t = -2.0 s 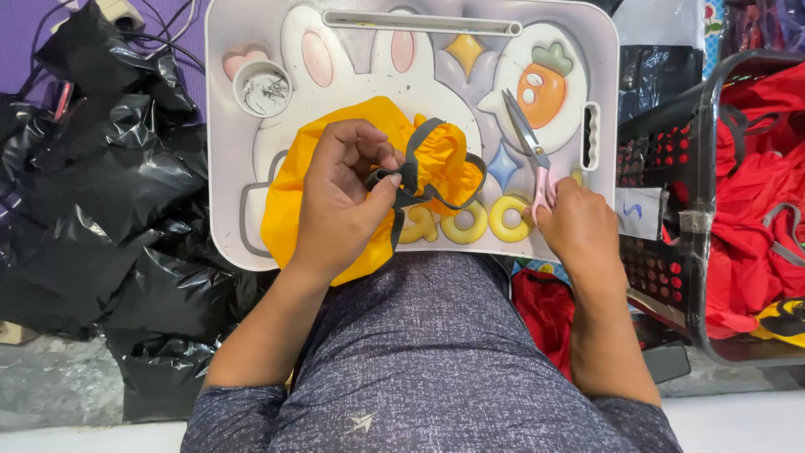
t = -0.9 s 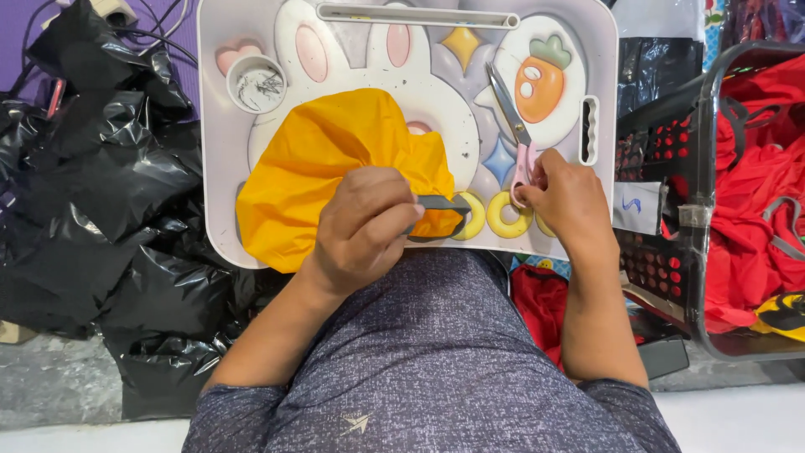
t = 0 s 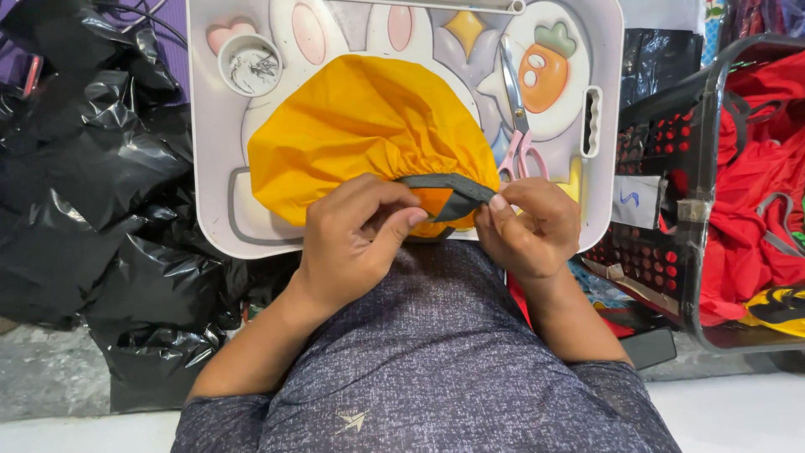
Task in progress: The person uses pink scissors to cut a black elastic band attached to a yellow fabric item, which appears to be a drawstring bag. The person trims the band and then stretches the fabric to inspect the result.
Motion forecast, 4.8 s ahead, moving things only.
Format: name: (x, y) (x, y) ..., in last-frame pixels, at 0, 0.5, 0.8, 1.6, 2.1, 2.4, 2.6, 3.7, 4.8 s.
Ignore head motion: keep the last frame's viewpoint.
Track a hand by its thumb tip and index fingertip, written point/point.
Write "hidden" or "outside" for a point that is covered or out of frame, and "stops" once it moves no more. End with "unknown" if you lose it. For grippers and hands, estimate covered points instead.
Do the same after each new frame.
yellow fabric bag with black elastic band: (371, 136) (360, 136) (362, 129) (371, 123) (371, 120) (369, 120) (367, 119) (382, 123) (373, 114)
left hand: (422, 208)/(418, 201) (437, 168)/(441, 153) (440, 164)/(448, 163) (458, 165)/(458, 172) (443, 165)/(440, 167) (438, 161)/(437, 166) (429, 153)/(427, 164) (461, 181)/(456, 187) (432, 148)/(434, 137)
right hand: (489, 196)/(489, 210) (464, 171)/(466, 168) (443, 186)/(465, 182) (474, 165)/(487, 150) (491, 153)/(493, 158) (465, 174)/(472, 181) (497, 180)/(486, 195) (488, 174)/(489, 178) (508, 178)/(534, 173)

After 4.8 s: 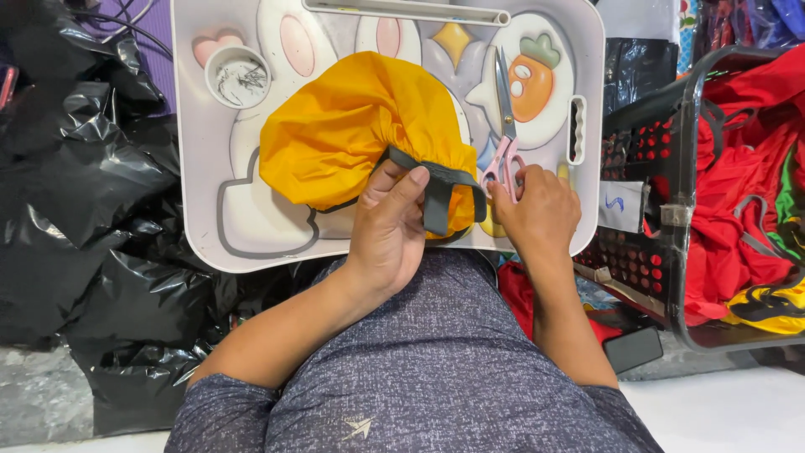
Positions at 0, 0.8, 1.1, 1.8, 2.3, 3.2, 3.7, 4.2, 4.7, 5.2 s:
yellow fabric bag with black elastic band: (365, 130) (325, 128) (315, 125) (310, 128) (304, 129) stops
pink-handled scissors: (508, 122) (509, 212) (489, 210) (475, 206) (472, 208) (464, 206) (463, 207) (464, 212) (459, 210) (465, 205)
left hand: (424, 162)/(426, 151) (391, 146)/(384, 147) (383, 149)/(377, 143) (379, 149)/(368, 141) (374, 152)/(363, 139) (374, 156)/(361, 141) (371, 155)/(357, 141) (368, 153)/(356, 142) (365, 154)/(353, 142) (381, 161)/(370, 153)
right hand: (497, 186)/(522, 181) (489, 267)/(501, 236) (503, 262)/(513, 240) (487, 259)/(499, 242) (484, 260)/(497, 244) (472, 265)/(486, 249) (471, 263)/(481, 248) (473, 264)/(484, 249) (467, 265)/(480, 250) (472, 261)/(483, 246)

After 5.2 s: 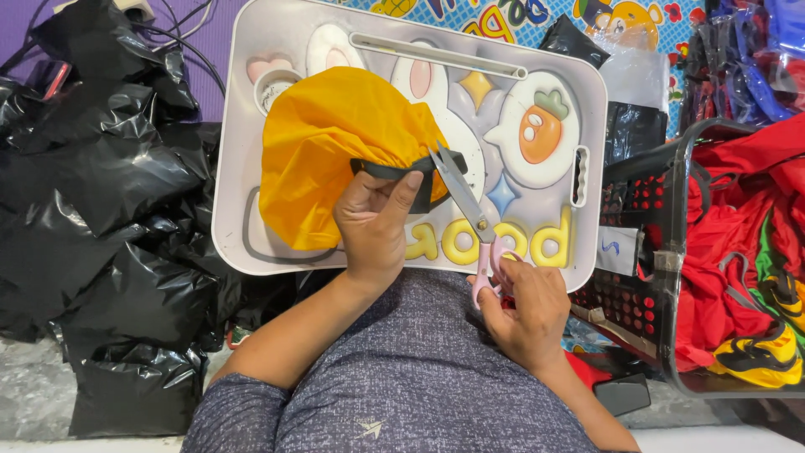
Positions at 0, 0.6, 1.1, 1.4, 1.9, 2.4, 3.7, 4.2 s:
yellow fabric bag with black elastic band: (347, 146) (346, 144) (352, 141) (352, 142) (357, 140) stops
pink-handled scissors: (483, 226) (491, 233) (511, 231) (518, 232) (514, 231) (519, 227) (498, 240) (494, 241)
left hand: (415, 178)/(406, 170) (398, 170)/(399, 166) (401, 177)/(405, 174) (403, 173)/(401, 168) (410, 178)/(411, 174) (423, 199)/(420, 167) (418, 190)/(408, 161) (421, 190)/(411, 163)
right hand: (485, 280)/(497, 266) (503, 279)/(515, 263) (518, 272)/(524, 263) (532, 270)/(544, 260) (529, 270)/(544, 249) (549, 256)/(551, 247) (515, 278)/(517, 275) (504, 282)/(512, 269)

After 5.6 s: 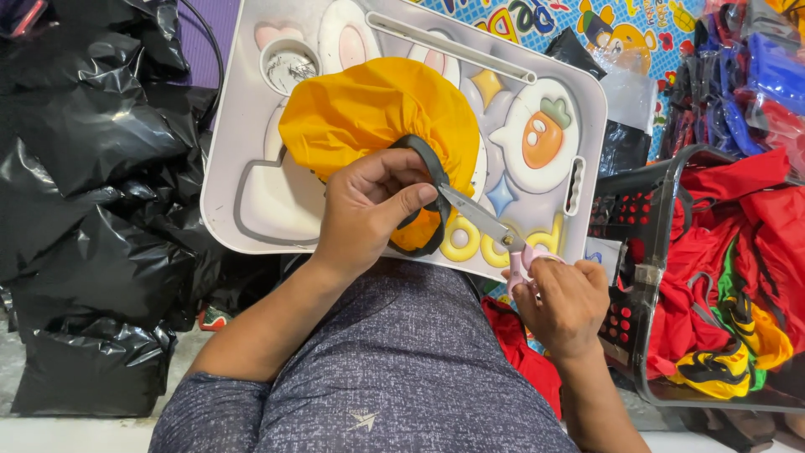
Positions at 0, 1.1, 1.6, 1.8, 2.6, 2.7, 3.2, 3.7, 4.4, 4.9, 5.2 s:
yellow fabric bag with black elastic band: (384, 126) (392, 133) (392, 133) (392, 133) (373, 121) (368, 122) (356, 127) (351, 127) stops
pink-handled scissors: (509, 238) (531, 236) (530, 237) (537, 231) (498, 243) (497, 242) (494, 239) (487, 236) (501, 236) (493, 238) (503, 238)
left hand: (440, 187)/(433, 164) (432, 200)/(435, 173) (433, 201)/(435, 173) (432, 197)/(434, 167) (427, 167)/(416, 154) (427, 169)/(415, 155) (427, 179)/(413, 167) (420, 175)/(405, 164) (416, 168)/(398, 150) (411, 169)/(403, 146) (412, 171)/(408, 153)
right hand: (518, 276)/(528, 265) (548, 262)/(551, 259) (557, 261)/(560, 255) (554, 263)/(557, 260) (496, 291)/(509, 279) (496, 290)/(508, 279) (487, 283)/(512, 299) (487, 282)/(497, 275) (482, 284)/(500, 274) (493, 287)/(506, 273) (512, 284)/(526, 267)

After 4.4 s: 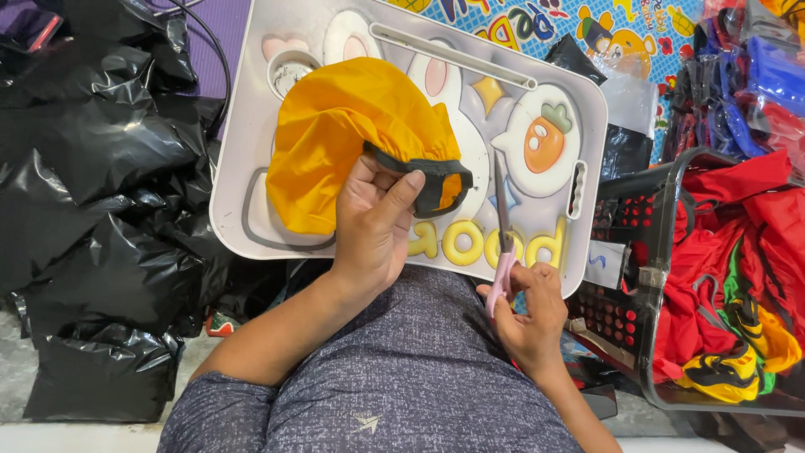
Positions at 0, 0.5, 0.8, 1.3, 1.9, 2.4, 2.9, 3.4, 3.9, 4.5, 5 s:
yellow fabric bag with black elastic band: (357, 136) (354, 136) (356, 137) (363, 141) (362, 141) (364, 142) (367, 144) (366, 144) (368, 142) (375, 144) (399, 147)
pink-handled scissors: (506, 239) (497, 241) (507, 241) (519, 242) (515, 240) (509, 245) (496, 244) (497, 247) (537, 237) (553, 209) (523, 147)
left hand: (421, 173)/(403, 155) (416, 173)/(408, 151) (418, 176)/(413, 158) (420, 174)/(419, 159) (426, 179)/(428, 165) (429, 184)/(432, 174) (430, 184)/(435, 177) (431, 185)/(433, 177) (419, 180)/(422, 165) (443, 196)/(438, 170) (453, 208)/(451, 205)
right hand: (487, 286)/(505, 277) (498, 290)/(511, 276) (517, 286)/(530, 269) (540, 290)/(545, 266) (540, 281)/(539, 267) (526, 287)/(527, 272) (509, 283)/(513, 272) (502, 289)/(512, 275) (512, 290)/(533, 274) (509, 261)/(538, 244) (479, 214)/(499, 199)

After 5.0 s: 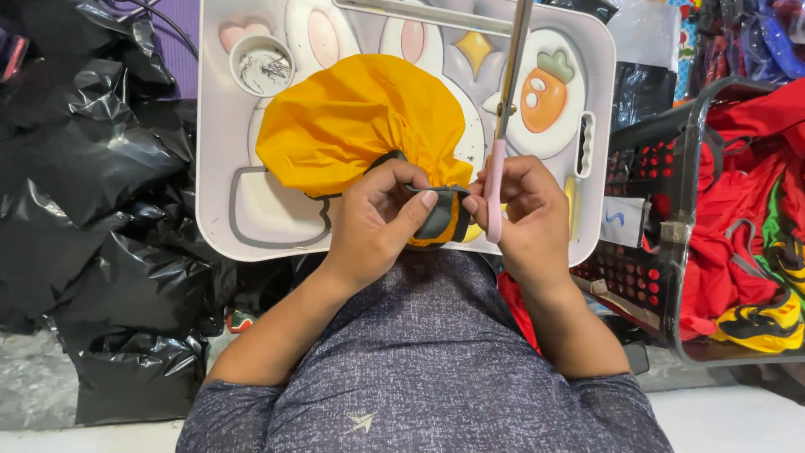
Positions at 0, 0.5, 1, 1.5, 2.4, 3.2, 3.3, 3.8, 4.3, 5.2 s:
pink-handled scissors: (504, 113) (509, 220) (525, 233) (529, 233) (558, 222) (528, 228) (529, 227) (529, 239) (522, 241) (517, 239)
right hand: (463, 193)/(485, 175) (510, 289)/(529, 254) (558, 289)/(559, 271) (561, 293)/(567, 273) (571, 289)/(582, 264) (556, 280)/(561, 253) (564, 274)/(566, 258) (567, 282)/(565, 259) (555, 280)/(556, 269) (538, 292)/(556, 260)

